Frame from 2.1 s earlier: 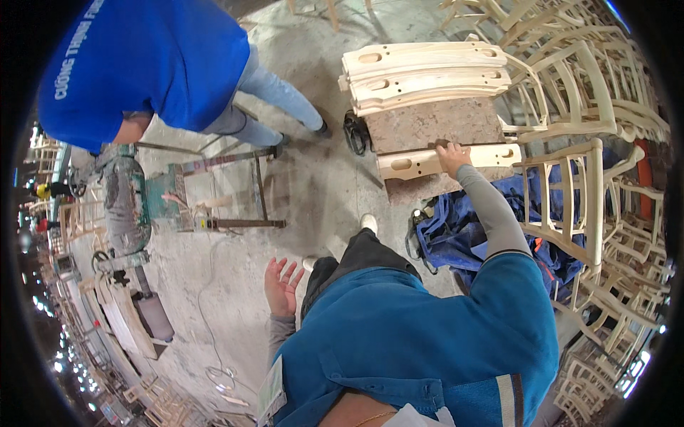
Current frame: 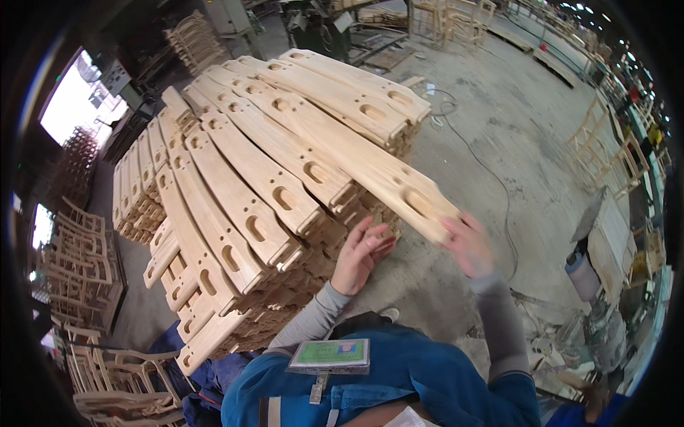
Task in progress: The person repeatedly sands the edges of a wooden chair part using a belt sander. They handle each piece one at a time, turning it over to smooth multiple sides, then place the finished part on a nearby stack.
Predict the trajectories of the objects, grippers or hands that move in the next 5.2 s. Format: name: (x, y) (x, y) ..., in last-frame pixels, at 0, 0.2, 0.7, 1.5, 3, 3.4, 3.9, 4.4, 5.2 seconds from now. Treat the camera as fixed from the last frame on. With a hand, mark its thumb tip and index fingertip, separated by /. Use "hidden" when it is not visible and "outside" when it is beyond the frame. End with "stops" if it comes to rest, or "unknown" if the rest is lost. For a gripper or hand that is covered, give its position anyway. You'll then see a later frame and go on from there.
curved wooden chair rail with slots: (351, 152) (458, 248) (520, 332) (552, 350) (556, 353) (555, 356) (557, 352) (555, 357) (554, 363)
left hand: (370, 238)/(375, 220) (400, 215)/(422, 204) (519, 289)/(529, 315) (569, 307)/(561, 318) (575, 304)/(567, 313) (574, 309)/(565, 319) (575, 302)/(568, 312) (576, 308)/(567, 317) (581, 325)/(575, 333)
right hand: (447, 218)/(443, 217) (540, 338)/(544, 319) (507, 385)/(514, 359) (560, 351)/(554, 344) (568, 345)/(563, 341) (569, 348)/(560, 344) (570, 340)/(564, 336) (566, 349)/(561, 344) (528, 397)/(537, 387)

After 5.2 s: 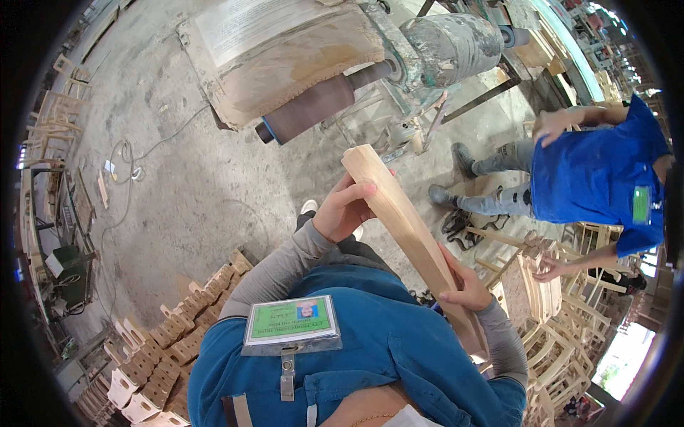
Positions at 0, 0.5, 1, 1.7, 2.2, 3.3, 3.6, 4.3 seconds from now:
curved wooden chair rail with slots: (413, 237) (412, 219) (408, 214) (403, 222) (405, 228) (405, 231) (418, 246) (494, 296)
left hand: (371, 179)/(385, 168) (345, 143)/(361, 144) (338, 128)/(353, 130) (341, 144)/(357, 143) (347, 139)/(358, 149) (345, 136)/(355, 148) (371, 160)/(374, 167) (470, 304)/(512, 278)
right hand: (439, 296)/(441, 243) (401, 220)/(410, 187) (389, 201)/(396, 175) (397, 230)/(408, 191) (408, 208)/(385, 237) (406, 209)/(378, 231) (436, 238)/(404, 250) (471, 253)/(463, 218)

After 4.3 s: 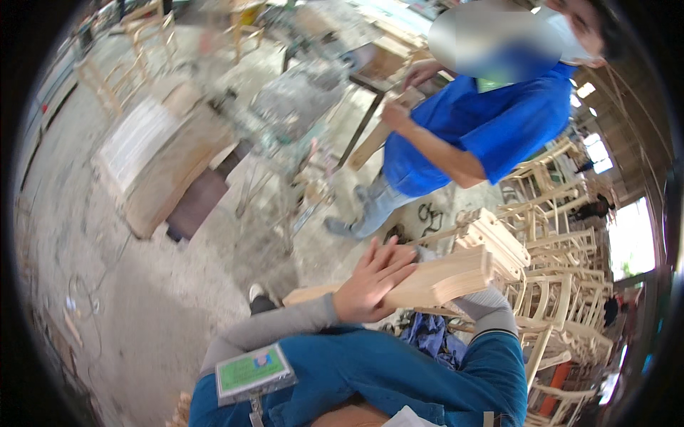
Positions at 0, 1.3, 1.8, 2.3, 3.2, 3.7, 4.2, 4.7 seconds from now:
curved wooden chair rail with slots: (411, 285) (305, 265) (297, 265) (296, 268) (299, 273) (298, 269) (302, 277) (296, 271)
left hand: (394, 304)/(413, 262) (236, 224)/(253, 227) (224, 217)/(239, 219) (224, 219)/(240, 222) (232, 222)/(248, 227) (228, 215)/(243, 219) (237, 228)/(253, 231) (228, 221)/(243, 225)
right hand: (366, 261)/(350, 237) (293, 258)/(294, 269) (269, 249)/(275, 269) (269, 254)/(273, 268) (280, 260)/(281, 278) (272, 252)/(276, 264) (289, 270)/(290, 275) (274, 259)/(278, 269)

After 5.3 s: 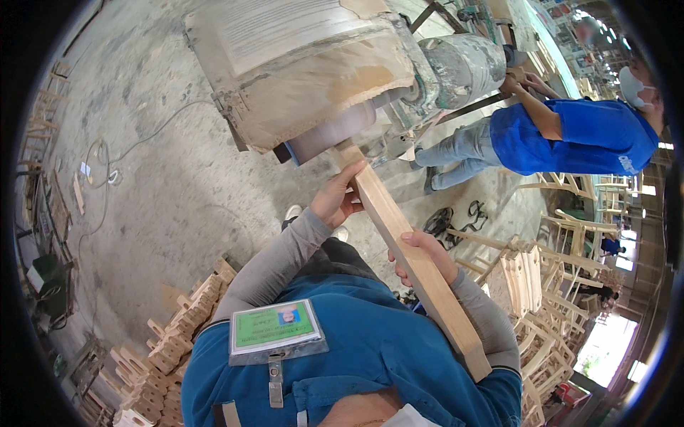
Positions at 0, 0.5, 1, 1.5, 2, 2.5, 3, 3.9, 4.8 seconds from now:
curved wooden chair rail with slots: (414, 253) (427, 262) (433, 268) (416, 258) (421, 238) (427, 232) (425, 231) (423, 243) (412, 245)
left hand: (360, 161)/(367, 171) (389, 179)/(394, 179) (391, 201)/(397, 193) (380, 202)/(376, 193) (358, 167)/(367, 167) (351, 154)/(360, 156) (349, 152)/(359, 154) (365, 168)/(369, 173) (355, 150)/(358, 157)
right hand: (405, 234)/(393, 237) (442, 288)/(420, 264) (452, 304)/(434, 267) (433, 291)/(427, 249) (434, 264)/(431, 227) (432, 247)/(427, 213) (433, 247)/(427, 209) (450, 252)/(420, 259) (434, 241)/(396, 249)

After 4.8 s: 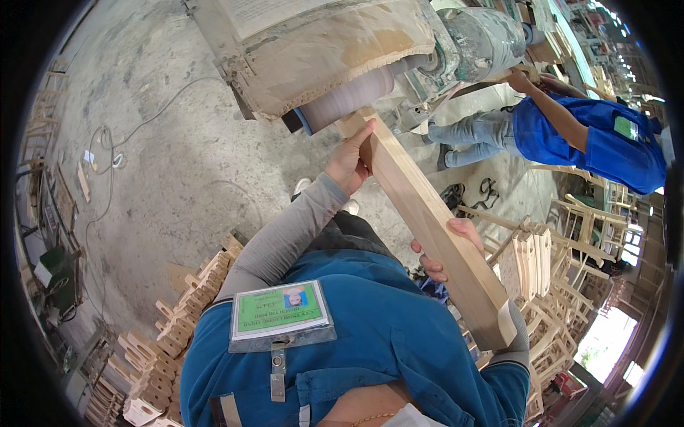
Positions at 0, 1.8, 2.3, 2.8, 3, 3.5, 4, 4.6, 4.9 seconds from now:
curved wooden chair rail with slots: (432, 222) (434, 219) (439, 267) (490, 304) (496, 300) (493, 274) (453, 225) (360, 140) (359, 131)
left hand: (373, 121)/(374, 128) (417, 156)/(434, 151) (459, 181)/(464, 166) (467, 229)/(459, 215) (471, 242)/(463, 226) (500, 240)/(492, 243) (379, 176)/(390, 184) (310, 134)/(327, 133) (310, 127)/(324, 122)
right hand: (455, 219)/(414, 226) (421, 302)/(453, 266) (426, 282)/(444, 253) (489, 309)/(496, 300) (493, 305)/(500, 295) (507, 262)/(489, 254) (508, 276)/(517, 242) (394, 163)/(400, 141) (383, 146)/(391, 125)

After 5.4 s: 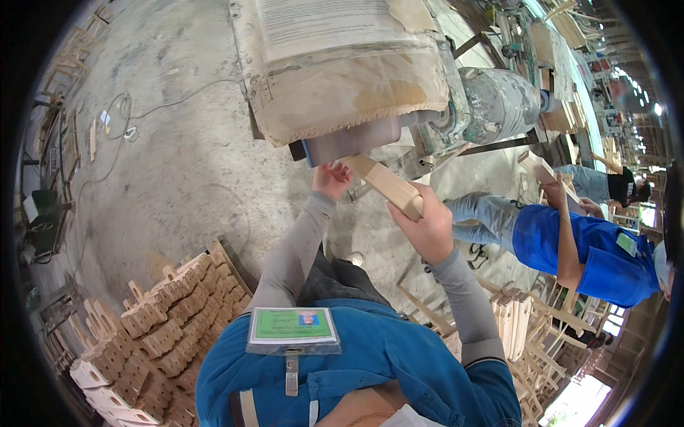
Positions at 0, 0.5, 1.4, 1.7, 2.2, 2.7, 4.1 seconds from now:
curved wooden chair rail with slots: (374, 174) (420, 217) (457, 284) (440, 278) (426, 245) (424, 216) (448, 311)
left hand: (327, 153)/(337, 151) (351, 172)/(370, 166) (468, 301)/(470, 280) (462, 311)/(462, 288) (399, 207)/(403, 216) (377, 167)/(386, 179) (452, 326)/(462, 303)
right hand: (394, 207)/(408, 184) (455, 295)/(478, 275) (497, 376)/(508, 338) (468, 361)/(478, 326) (464, 277)/(439, 275) (445, 235)/(426, 231) (444, 336)/(469, 313)

